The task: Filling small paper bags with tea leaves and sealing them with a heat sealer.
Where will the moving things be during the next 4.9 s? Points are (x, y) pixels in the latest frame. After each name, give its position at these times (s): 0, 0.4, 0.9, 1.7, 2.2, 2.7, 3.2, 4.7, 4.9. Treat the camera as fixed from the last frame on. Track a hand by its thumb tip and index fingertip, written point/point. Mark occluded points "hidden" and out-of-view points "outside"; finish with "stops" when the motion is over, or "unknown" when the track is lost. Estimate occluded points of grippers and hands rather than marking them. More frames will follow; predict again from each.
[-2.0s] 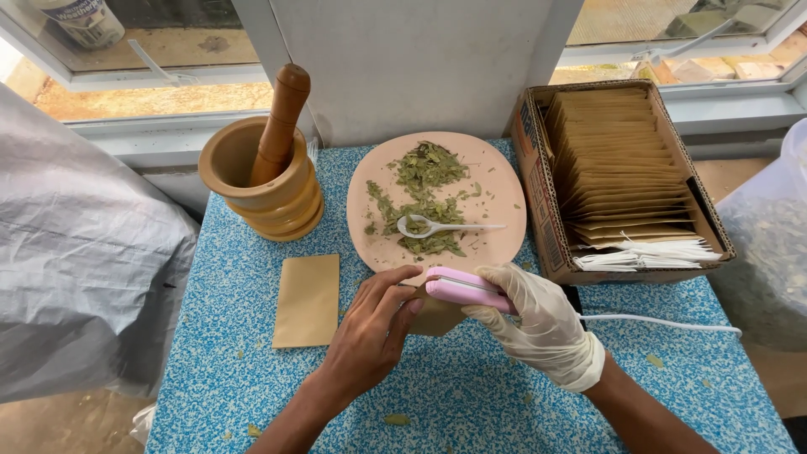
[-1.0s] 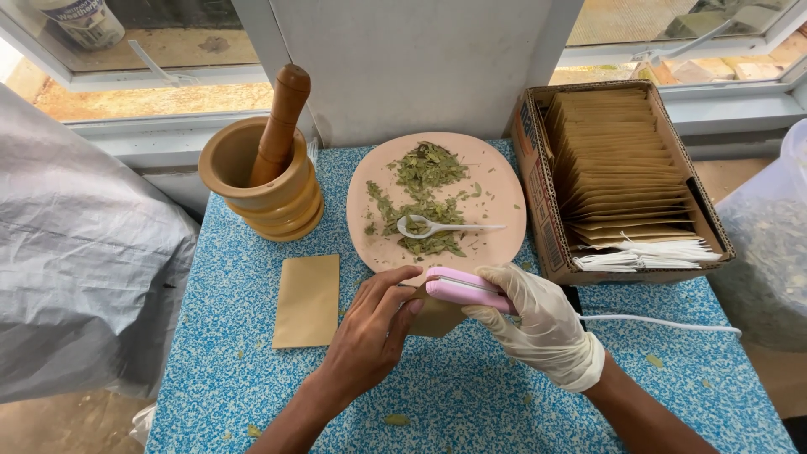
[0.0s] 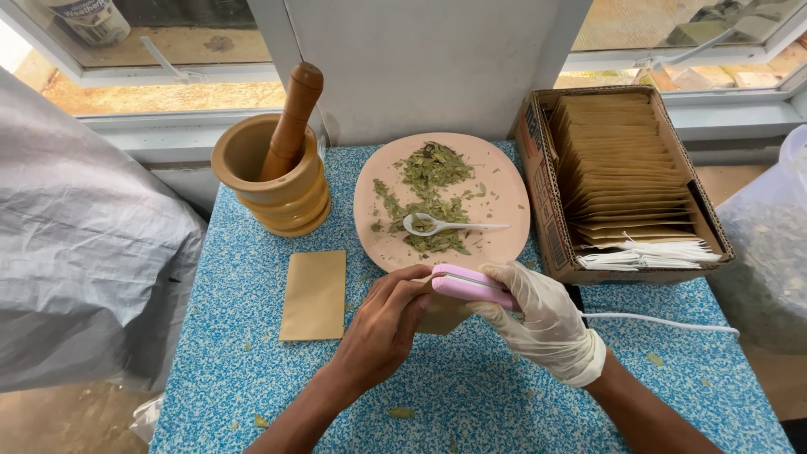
pink heat sealer: (478, 286) (498, 270) (622, 322) (668, 345) (686, 352) stops
small brown paper bag: (441, 308) (439, 290) (447, 293) (435, 285) (435, 288) (450, 273) (512, 211) (596, 120) (588, 124)
left hand: (423, 301)/(432, 286) (415, 289)/(420, 277) (416, 294)/(424, 274) (406, 285)/(411, 272) (409, 284)/(415, 277) (421, 278)/(425, 270) (492, 214)/(482, 226) (556, 140)/(519, 106) (550, 140)/(523, 109)
right hand: (478, 305)/(485, 271) (489, 290)/(492, 255) (610, 343)/(626, 292) (639, 347)/(699, 303) (457, 285)/(443, 243) (459, 260)/(456, 258) (562, 154)/(580, 122) (617, 92)/(644, 96) (605, 90)/(626, 95)

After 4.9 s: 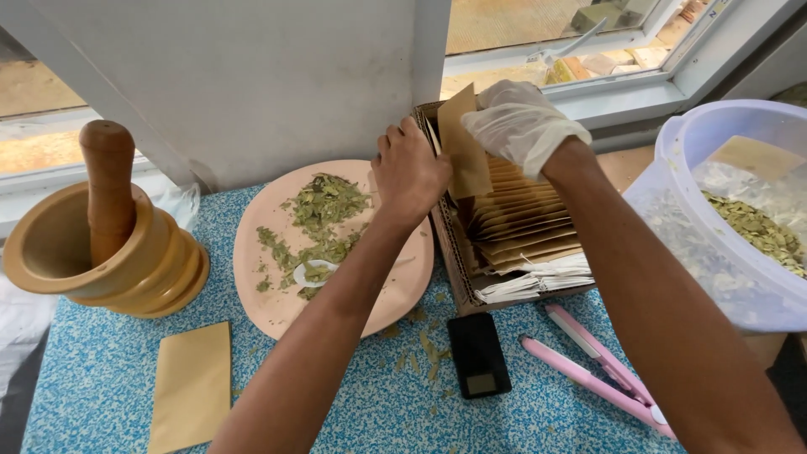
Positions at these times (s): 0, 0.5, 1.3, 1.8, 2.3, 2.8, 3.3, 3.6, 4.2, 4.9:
small brown paper bag: (464, 144) (459, 142) (491, 132) (514, 136) (508, 133) (466, 137) (454, 153) (455, 160) (454, 162) (453, 167)
left hand: (441, 158)/(409, 126) (443, 163)/(430, 143) (454, 185)/(454, 144) (468, 194)/(457, 161) (432, 161)/(451, 159) (428, 161)/(437, 163) (423, 149)/(436, 154) (412, 152)/(429, 151) (421, 162)/(444, 156) (416, 163)/(431, 122)
right hand: (475, 105)/(494, 110) (462, 107)/(474, 120) (503, 113)/(529, 135) (530, 122)/(563, 135) (529, 119)/(568, 117) (482, 115)/(497, 121) (445, 123)/(455, 130) (448, 134)/(457, 141) (442, 134)/(452, 138) (439, 144)/(457, 149)

